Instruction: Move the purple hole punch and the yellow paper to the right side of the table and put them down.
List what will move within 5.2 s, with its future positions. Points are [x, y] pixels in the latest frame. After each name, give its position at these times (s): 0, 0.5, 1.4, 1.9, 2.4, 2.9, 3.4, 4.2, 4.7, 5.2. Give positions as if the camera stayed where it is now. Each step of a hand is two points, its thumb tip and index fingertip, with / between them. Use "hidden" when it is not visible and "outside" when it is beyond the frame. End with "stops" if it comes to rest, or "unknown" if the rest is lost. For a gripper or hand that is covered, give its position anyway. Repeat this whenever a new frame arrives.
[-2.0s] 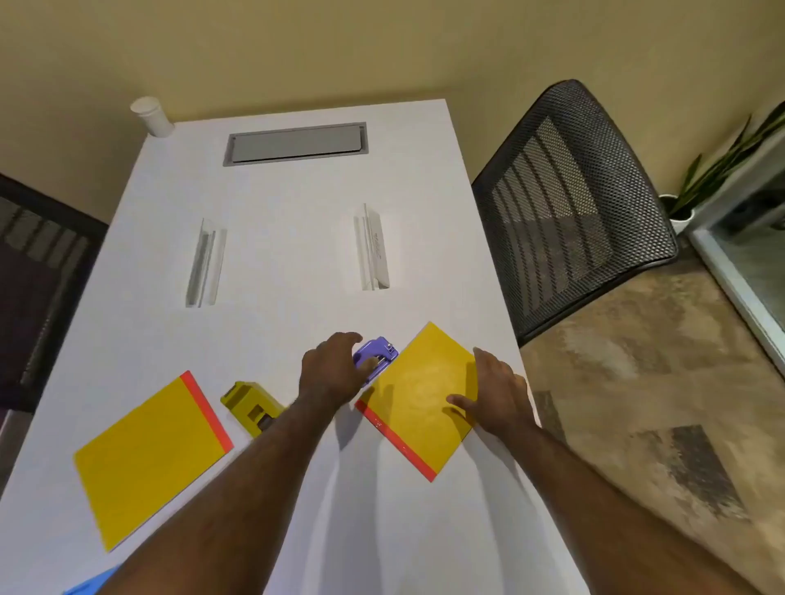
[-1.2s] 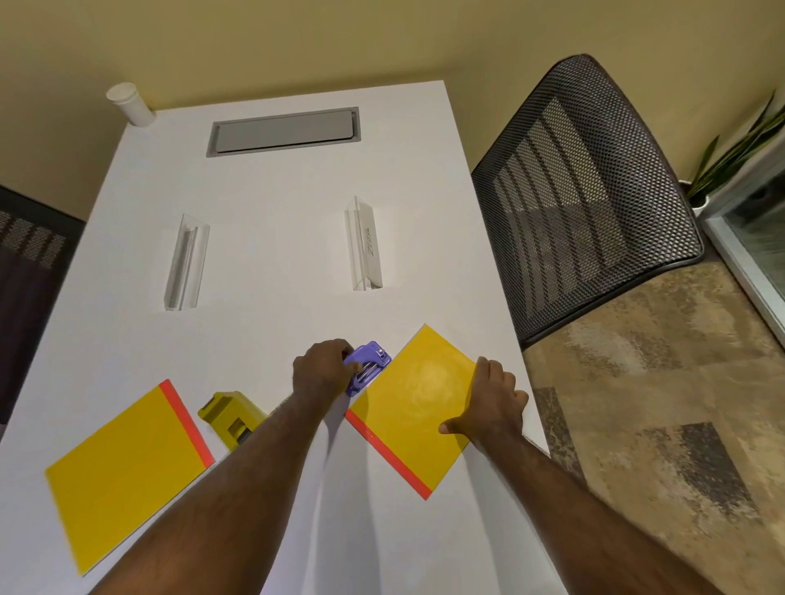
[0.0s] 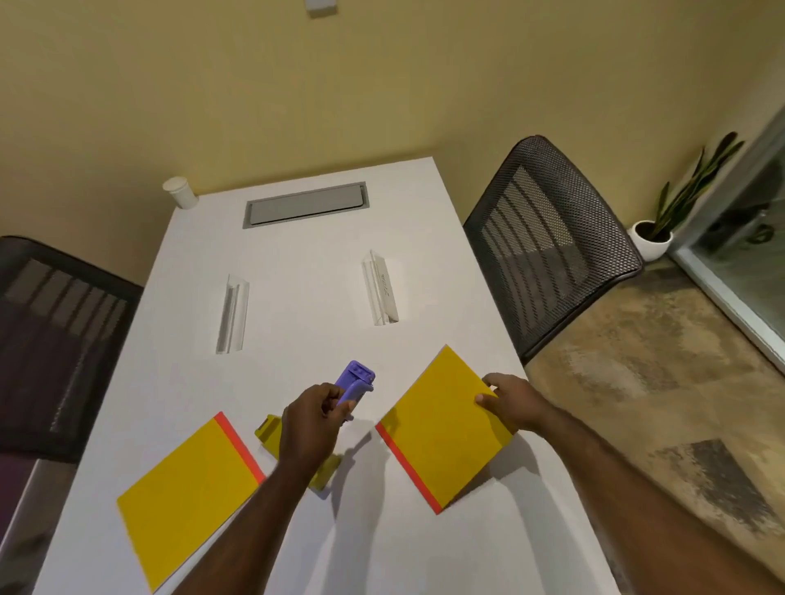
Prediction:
purple hole punch: [353, 384] [359, 444] outside outside outside [782, 177] [698, 127] [547, 61] [494, 73] [459, 108]
yellow paper with red edge: [444, 427] [529, 502] outside outside outside outside outside [570, 50] [496, 57] [440, 84]
left hand: [352, 404]/[348, 400] [356, 458]/[359, 459] outside outside outside outside/[770, 179] [698, 132]/[694, 132] [549, 68]/[547, 63] [499, 76]/[494, 78] [465, 110]/[460, 112]
right hand: [474, 396]/[477, 393] [593, 554]/[600, 506] outside outside outside outside outside [579, 82]/[570, 73] [506, 80]/[495, 78] [448, 107]/[442, 101]

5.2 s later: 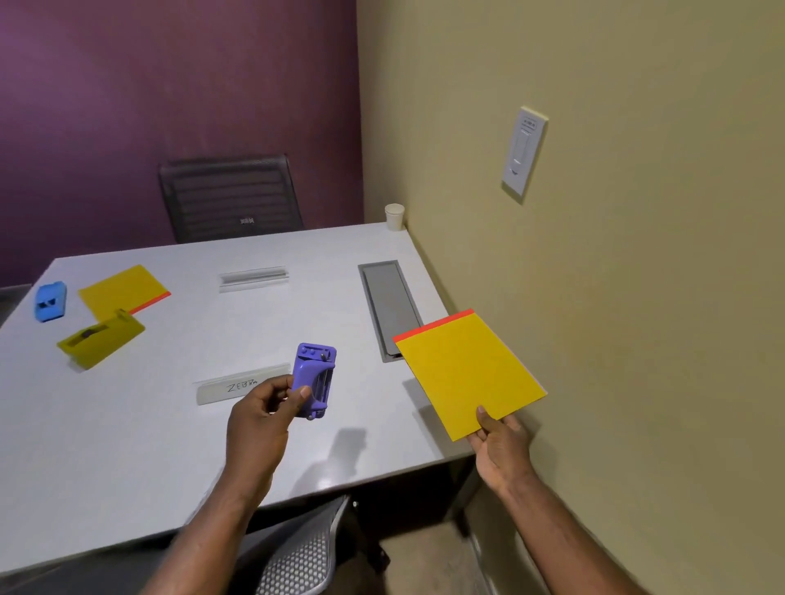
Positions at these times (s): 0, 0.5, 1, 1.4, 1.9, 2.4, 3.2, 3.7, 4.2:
purple hole punch: [313, 380] [294, 361] [322, 340] [334, 341] [339, 339] [347, 340] [372, 352] [391, 354] [441, 352]
yellow paper with red edge: [469, 373] [429, 341] [425, 322] stops
left hand: [305, 390]/[305, 382] [286, 378]/[288, 373] [311, 360]/[312, 356] [324, 366]/[325, 359] [330, 365]/[328, 359] [342, 364]/[337, 360] [366, 367]/[370, 364] [385, 362]/[386, 359] [372, 402]/[353, 382]
right hand: [475, 410]/[480, 396] [442, 359]/[441, 358] [428, 343]/[432, 340] [426, 340]/[436, 346] [434, 337]/[428, 347] [433, 342]/[427, 354] [362, 397]/[377, 345] [381, 385]/[394, 351] [422, 370]/[453, 361]

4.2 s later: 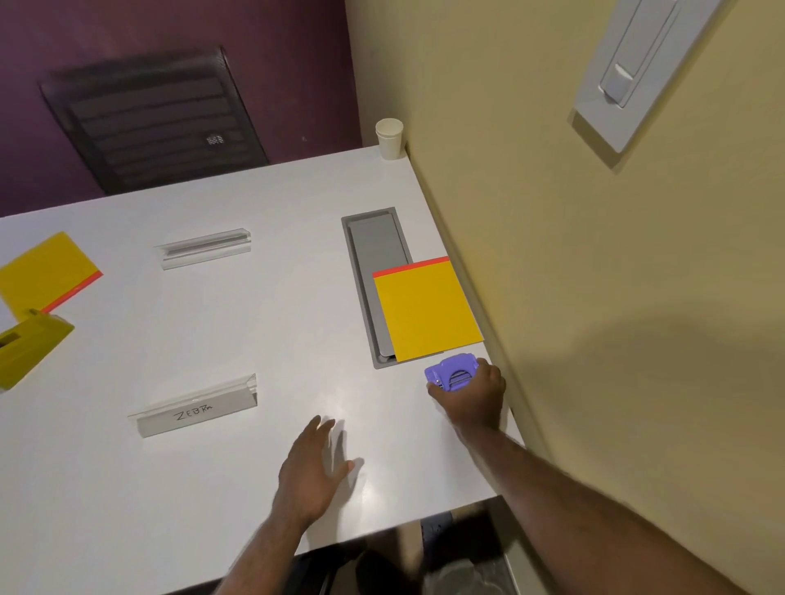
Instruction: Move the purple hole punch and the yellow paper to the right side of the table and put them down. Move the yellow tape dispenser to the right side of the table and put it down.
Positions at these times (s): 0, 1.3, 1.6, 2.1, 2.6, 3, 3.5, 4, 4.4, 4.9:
left hand: [355, 455]/[331, 417] [353, 468]/[335, 427] [352, 467]/[335, 427] [352, 466]/[336, 427] [350, 463]/[334, 426] [308, 434]/[287, 393] outside unknown
right hand: [426, 390]/[469, 372] [401, 353]/[443, 322] [392, 347]/[427, 302] [399, 366]/[396, 314] [394, 368]/[396, 312] [334, 365]/[337, 314] [114, 533]/[105, 452] outside outside outside

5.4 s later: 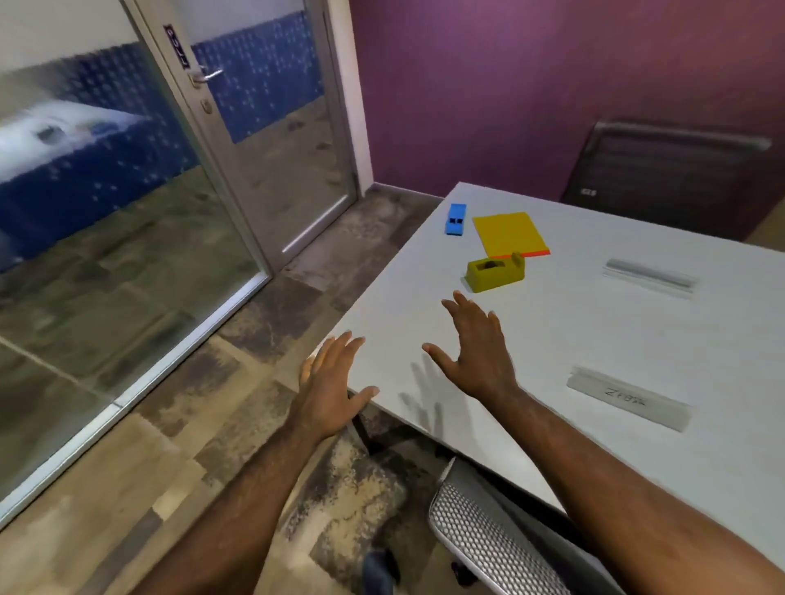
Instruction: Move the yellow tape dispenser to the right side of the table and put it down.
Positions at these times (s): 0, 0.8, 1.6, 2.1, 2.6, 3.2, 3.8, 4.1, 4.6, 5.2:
yellow tape dispenser: [495, 271] [495, 271] [499, 271] [503, 271] [484, 278] [460, 307] [497, 350] [629, 470] outside outside
left hand: [376, 383]/[362, 334] [425, 323]/[423, 294] [421, 339]/[418, 305] [423, 338]/[420, 305] [422, 338]/[418, 306] [432, 311]/[443, 265] [456, 356]/[495, 299] [608, 536]/[637, 436] outside outside
right hand: [427, 343]/[447, 302] [459, 303]/[488, 290] [462, 260]/[503, 274] [468, 260]/[496, 270] [462, 281]/[479, 275] [441, 321]/[465, 288] [492, 391]/[527, 323] outside/[761, 504] unknown

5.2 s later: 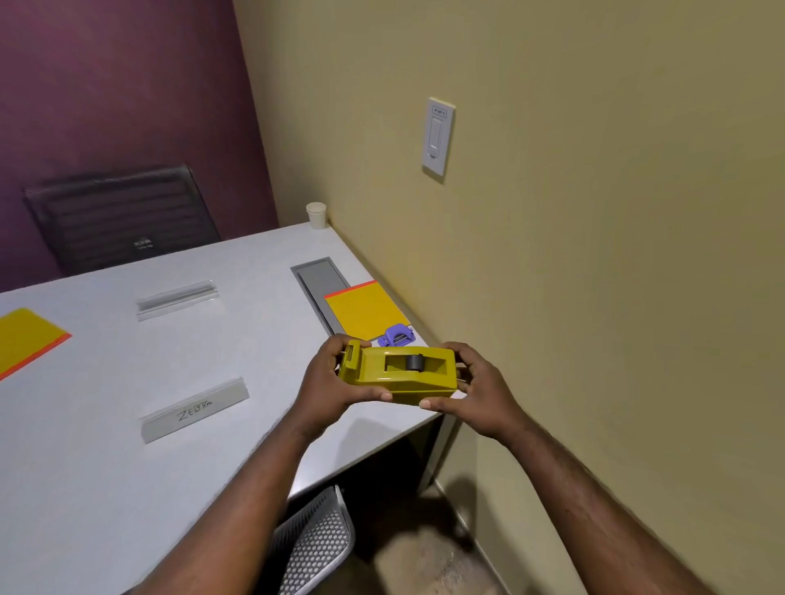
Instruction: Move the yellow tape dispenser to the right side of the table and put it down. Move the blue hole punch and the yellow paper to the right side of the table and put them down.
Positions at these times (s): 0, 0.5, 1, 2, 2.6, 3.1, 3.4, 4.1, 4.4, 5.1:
yellow tape dispenser: [400, 371] [401, 358] [403, 356] stops
left hand: [391, 397]/[368, 351] [386, 378]/[377, 346] [398, 373]/[382, 350] [403, 369]/[387, 351] [359, 357]/[334, 328] [222, 410]/[173, 378] outside unknown
right hand: [422, 409]/[435, 355] [424, 376]/[425, 336] [423, 362]/[417, 336] [422, 362]/[419, 330] [378, 351]/[382, 314] [273, 382]/[281, 330] [84, 527]/[88, 425] outside unknown

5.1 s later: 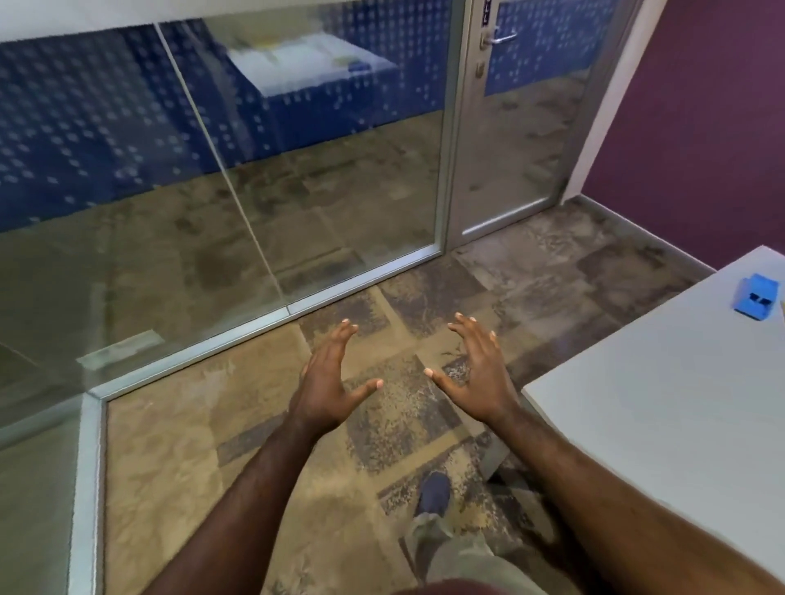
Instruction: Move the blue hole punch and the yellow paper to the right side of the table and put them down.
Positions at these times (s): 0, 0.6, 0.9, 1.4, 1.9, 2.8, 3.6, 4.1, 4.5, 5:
blue hole punch: [757, 296] [757, 296] [757, 296] [757, 296] [757, 296] [757, 296] [754, 301] [754, 270] [773, 250] [783, 223]
left hand: [384, 372]/[356, 317] [450, 223]/[440, 192] [484, 197]/[482, 175] [555, 185]/[569, 165] [656, 181]/[678, 161] [760, 233]/outside [746, 287]/[778, 297] [741, 261]/[773, 263] [754, 245]/outside [766, 220]/outside
right hand: [430, 362]/[449, 321] [478, 239]/[498, 222] [507, 214]/[531, 203] [571, 197]/[605, 191] [673, 195]/[712, 196] [765, 255]/outside outside outside outside outside

